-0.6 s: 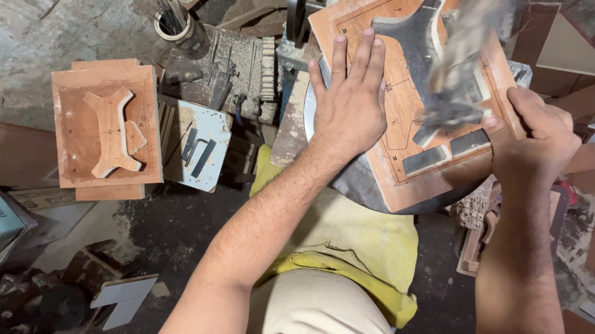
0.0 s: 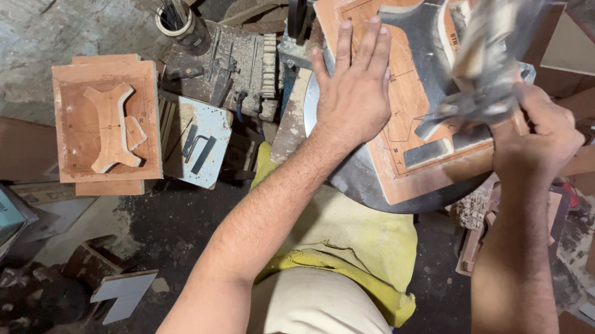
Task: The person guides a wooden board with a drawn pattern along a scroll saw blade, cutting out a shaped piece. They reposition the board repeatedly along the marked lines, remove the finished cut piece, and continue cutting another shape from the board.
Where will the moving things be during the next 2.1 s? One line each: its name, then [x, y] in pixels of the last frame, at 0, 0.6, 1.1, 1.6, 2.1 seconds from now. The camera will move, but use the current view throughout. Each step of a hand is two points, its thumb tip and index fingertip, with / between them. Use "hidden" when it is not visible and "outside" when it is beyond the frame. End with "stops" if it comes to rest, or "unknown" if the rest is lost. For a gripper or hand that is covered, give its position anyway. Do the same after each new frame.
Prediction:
patterned plywood board with cutouts: [420, 88] [425, 83] [428, 79] [430, 73] [430, 78]
left hand: [383, 75]/[381, 29] [389, 68]/[391, 21] [392, 64]/[395, 17] [392, 62]/[395, 15] [391, 64]/[392, 19]
right hand: [493, 109]/[508, 91] [497, 116]/[516, 100] [510, 106]/[520, 89] [511, 115]/[533, 99] [380, 190]/[440, 160]

